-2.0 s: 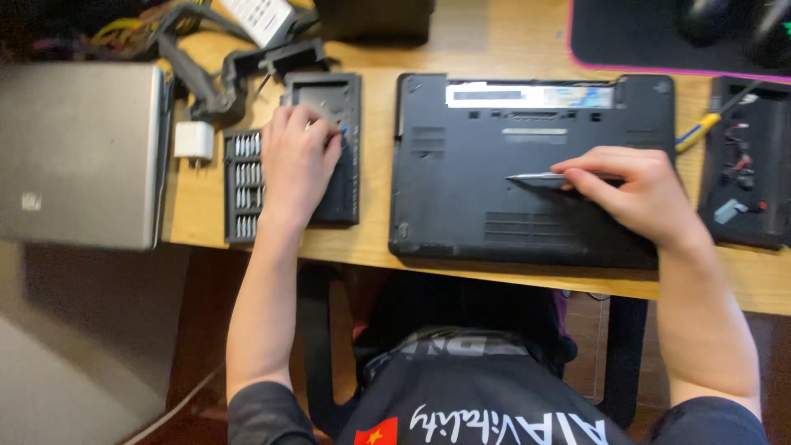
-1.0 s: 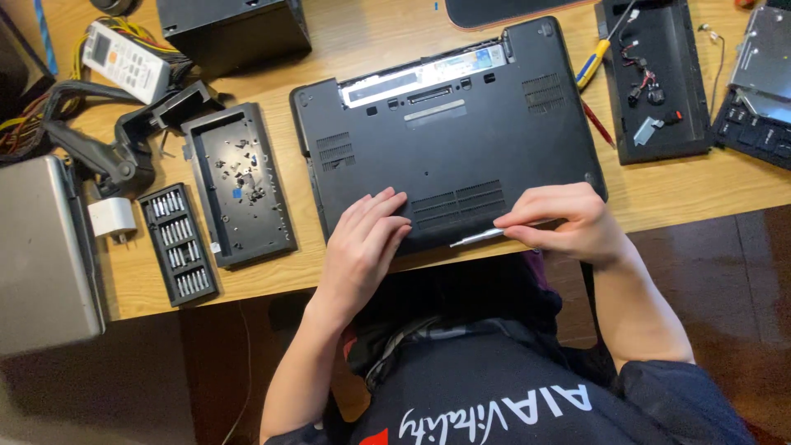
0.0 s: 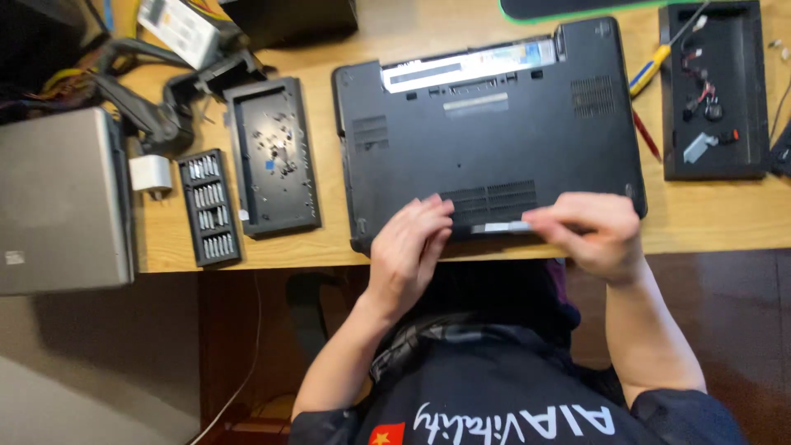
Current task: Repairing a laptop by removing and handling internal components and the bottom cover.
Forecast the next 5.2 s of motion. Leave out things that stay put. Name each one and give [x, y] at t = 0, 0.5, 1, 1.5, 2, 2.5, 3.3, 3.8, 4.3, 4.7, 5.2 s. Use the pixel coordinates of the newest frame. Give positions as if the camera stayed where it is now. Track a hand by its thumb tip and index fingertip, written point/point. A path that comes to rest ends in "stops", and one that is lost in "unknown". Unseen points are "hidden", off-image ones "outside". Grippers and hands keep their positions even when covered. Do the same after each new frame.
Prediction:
silver precision screwdriver: [519, 226] [513, 245] [514, 247] [514, 249] [525, 240] [527, 244] [526, 242] [520, 243] stops
left hand: [447, 226]/[444, 220] [458, 256]/[454, 246] [461, 260]/[457, 251] [462, 266]/[458, 255] [463, 263]/[459, 254] [463, 267]/[460, 256] [460, 258]/[454, 248] [458, 257]/[446, 230] [455, 259]/[449, 247] [457, 261]/[449, 249] [458, 262]/[452, 253]
right hand: [537, 223]/[534, 214] [528, 247]/[524, 236] [525, 249]/[522, 236] [527, 252]/[522, 240] [529, 247]/[530, 225] [529, 252]/[535, 239] [529, 248]/[538, 235] [523, 251]/[531, 236] stops

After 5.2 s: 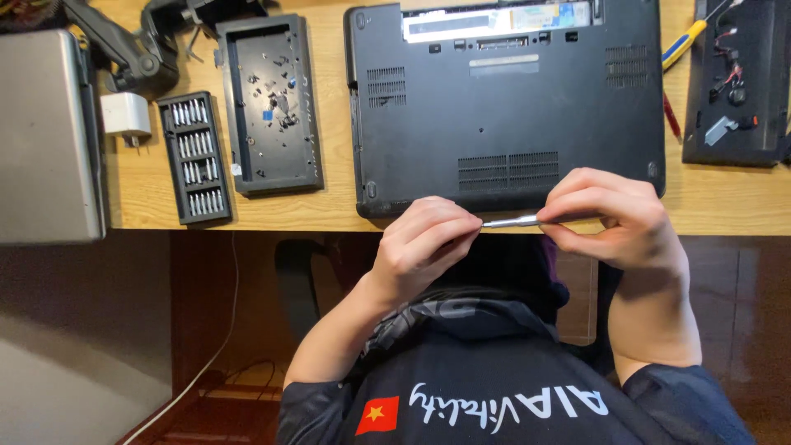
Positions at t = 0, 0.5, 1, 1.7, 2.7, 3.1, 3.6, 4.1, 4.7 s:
silver precision screwdriver: [536, 220] [538, 220] [535, 219] [534, 215] [567, 120] [543, 107] [539, 108] [526, 112] [538, 103]
tiny black screw: hidden hidden hidden [468, 222] [495, 134] [483, 127] stops
left hand: [475, 232]/[472, 220] [478, 233]/[475, 224] [474, 235]/[469, 223] [469, 227]/[462, 210] [504, 200]/[491, 147] [499, 217]/[497, 144] stops
right hand: [544, 225]/[548, 210] [546, 229]/[550, 212] [548, 233]/[545, 212] [549, 228]/[541, 207] [575, 131]/[567, 112] [554, 119]/[541, 102] [551, 121]/[538, 102] [535, 129]/[523, 109] [551, 113]/[539, 97]

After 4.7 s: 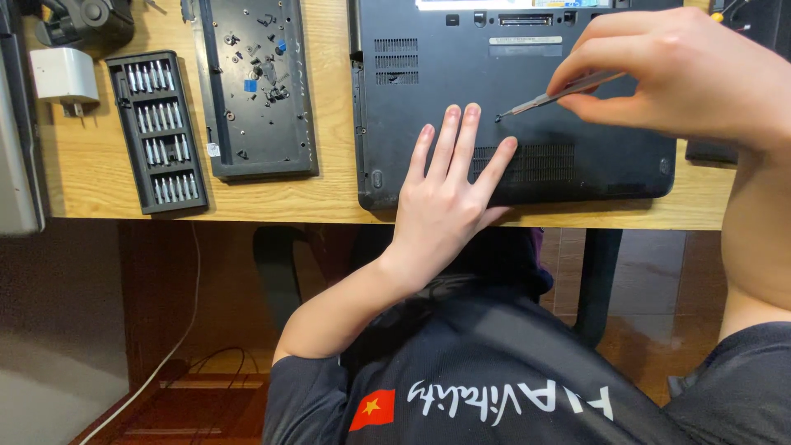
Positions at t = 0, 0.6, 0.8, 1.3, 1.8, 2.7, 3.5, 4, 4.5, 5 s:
silver precision screwdriver: [560, 93] [562, 92] [561, 93] [557, 93] [539, 98] [515, 111] [523, 110] stops
right hand: [573, 104]/[562, 86] [575, 104]/[564, 86] [575, 103]/[564, 87] [570, 104]/[560, 87] [539, 121]/[532, 85] [545, 114]/[541, 95] [518, 112]/[558, 96] [532, 140]/[529, 95] [519, 115]/[560, 98] [531, 135]/[548, 100]

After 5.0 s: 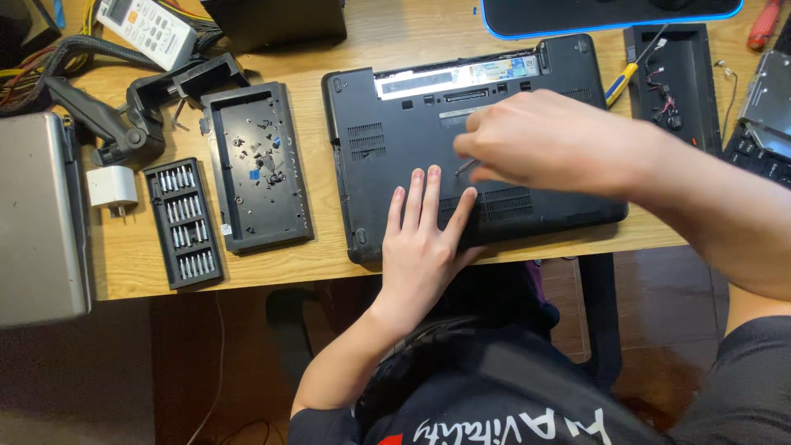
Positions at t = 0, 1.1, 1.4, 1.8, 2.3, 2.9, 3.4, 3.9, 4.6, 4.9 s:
right hand: [474, 183]/[484, 154] [469, 176]/[497, 154] [462, 162]/[509, 150] [478, 171]/[517, 144] [479, 172]/[520, 149] [485, 171]/[515, 147] [486, 163]/[499, 145] [507, 167]/[524, 142] [513, 157]/[515, 144] [490, 163]/[532, 144]

